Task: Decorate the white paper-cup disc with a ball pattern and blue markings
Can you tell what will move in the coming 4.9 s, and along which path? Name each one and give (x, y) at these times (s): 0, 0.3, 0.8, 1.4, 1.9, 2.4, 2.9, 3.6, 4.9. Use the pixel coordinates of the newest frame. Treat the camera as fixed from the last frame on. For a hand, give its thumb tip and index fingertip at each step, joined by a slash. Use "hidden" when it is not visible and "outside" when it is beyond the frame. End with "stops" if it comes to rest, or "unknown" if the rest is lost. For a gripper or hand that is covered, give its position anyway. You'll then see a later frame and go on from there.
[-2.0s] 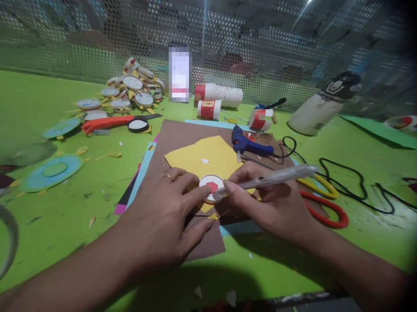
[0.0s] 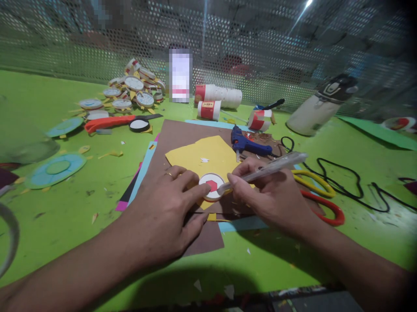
clear silver pen: (262, 172) (282, 163) (253, 195) (237, 175) (230, 177) (225, 180) (268, 169) (271, 149) (236, 153)
left hand: (205, 210)/(209, 198) (205, 209)/(211, 197) (205, 210)/(211, 192) (212, 209)/(209, 197) (203, 201)/(200, 189) (187, 202)/(197, 192) (190, 217)/(212, 193) (187, 222)/(211, 192) (192, 220)/(210, 192)
right hand: (231, 178)/(235, 189) (240, 165)/(243, 176) (226, 186)/(217, 183) (222, 195)/(209, 167) (213, 197)/(207, 169) (195, 200)/(213, 173) (247, 160)/(239, 154) (232, 156)/(228, 167) (209, 165)/(214, 184)

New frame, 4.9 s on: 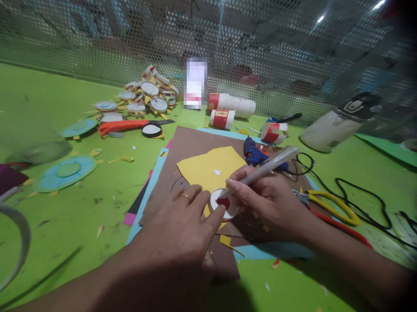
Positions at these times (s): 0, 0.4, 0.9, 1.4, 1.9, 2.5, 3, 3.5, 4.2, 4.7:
clear silver pen: (259, 172) (260, 171) (259, 170) (261, 170) (264, 171) (265, 171) (265, 173) (271, 173) (267, 174) (268, 174)
right hand: (227, 182)/(231, 203) (226, 180)/(233, 200) (228, 178)/(241, 202) (230, 178)/(242, 202) (231, 178)/(241, 201) (232, 178)/(242, 198) (231, 179)/(239, 198) (237, 178)/(245, 198) (232, 181)/(238, 196) (236, 180)/(243, 201)

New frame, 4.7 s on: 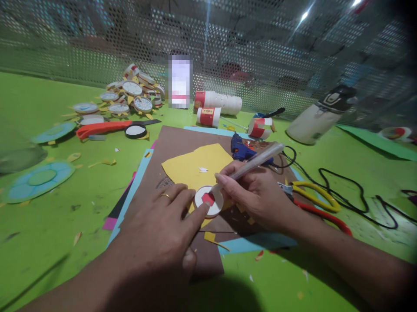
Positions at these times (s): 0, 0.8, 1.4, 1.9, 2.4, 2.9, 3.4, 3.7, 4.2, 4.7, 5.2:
clear silver pen: (248, 168) (251, 168) (252, 169) (272, 160) (259, 178) (232, 200) (254, 189) (252, 199) (268, 199) (261, 187) (250, 193)
white paper-cup disc: (208, 201) (209, 201) (209, 201) (208, 201) (209, 202) (209, 200) (220, 182) (223, 186) (212, 186) (215, 189) (205, 182)
red paper hexagon template: (208, 199) (209, 199) (208, 199) (208, 199) (209, 199) (209, 199) (215, 184) (224, 185) (216, 190) (221, 202) (221, 202)
left hand: (181, 240)/(208, 207) (180, 238)/(209, 203) (180, 238)/(209, 204) (180, 239)/(210, 205) (190, 221)/(200, 196) (203, 214)/(203, 178) (206, 202)/(198, 169) (228, 191)/(222, 173) (205, 179)/(213, 165) (214, 198)/(225, 168) (198, 168)/(209, 160)
right hand: (217, 176)/(225, 196) (220, 176)/(227, 193) (221, 178)/(228, 195) (232, 163)/(236, 182) (231, 171)/(223, 170) (209, 221)/(204, 190) (219, 193)/(225, 175) (218, 200)/(226, 179) (239, 191)/(235, 173) (243, 179)/(238, 167) (236, 185)/(227, 169)

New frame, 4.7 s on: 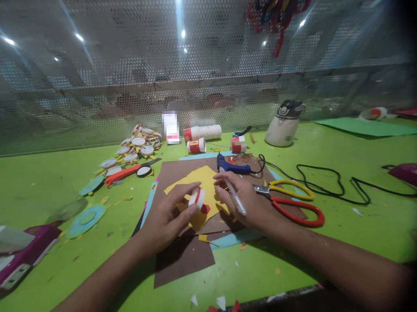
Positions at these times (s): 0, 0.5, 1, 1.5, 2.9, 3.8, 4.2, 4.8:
clear silver pen: (233, 192) (227, 198) (236, 188) (246, 178) (240, 207) (237, 203) (246, 190) (231, 186)
white paper-cup disc: (197, 199) (188, 196) (190, 205) (197, 213) (197, 214) (201, 216) (207, 225) (206, 225)
left hand: (196, 205)/(201, 184) (181, 188)/(191, 181) (197, 222)/(192, 192) (208, 232)/(197, 199) (210, 226)/(200, 198) (207, 229)/(203, 204) (209, 242)/(203, 216) (205, 236)/(210, 214)
right hand: (219, 189)/(214, 181) (216, 194)/(208, 184) (216, 185)/(209, 181) (219, 181)/(220, 187) (211, 202)/(206, 199) (211, 210)/(209, 204) (216, 187)/(212, 184) (217, 186)/(225, 210)

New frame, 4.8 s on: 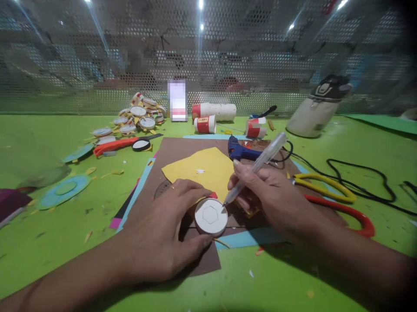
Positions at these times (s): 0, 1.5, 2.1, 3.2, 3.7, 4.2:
clear silver pen: (254, 169) (259, 188) (263, 191) stops
left hand: (209, 231)/(217, 203) (208, 224)/(206, 208) stops
right hand: (234, 167)/(239, 200) (217, 202)/(223, 212) (224, 211)/(224, 216) (224, 213)/(223, 217) (221, 206)/(222, 214) (224, 214)/(224, 219)

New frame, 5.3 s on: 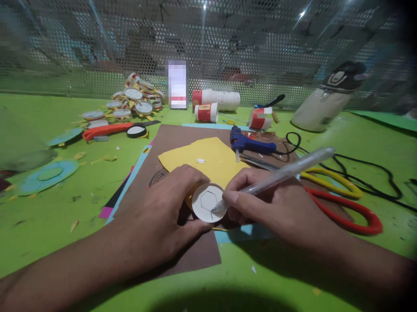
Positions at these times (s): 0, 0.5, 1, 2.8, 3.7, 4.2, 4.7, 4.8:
clear silver pen: (273, 179) (271, 183) (270, 184) (269, 181) (283, 174) (291, 175) (292, 172) (292, 172)
white paper-cup disc: (209, 203) (208, 202) (208, 203) (209, 202) (221, 198) (219, 211) (217, 188) (213, 181)
left hand: (207, 216)/(208, 199) (207, 216)/(206, 199) (206, 216)/(207, 198) (209, 217)/(209, 196) (219, 226)/(219, 178) (216, 228)/(221, 190) (206, 206)/(215, 169) (205, 200)/(210, 164)
right hand: (226, 198)/(229, 208) (226, 205)/(227, 212) (225, 208)/(228, 215) (223, 195)/(231, 207) (223, 180)/(225, 174) (222, 182)/(227, 178) (233, 175)/(231, 176) (232, 175)/(230, 174)

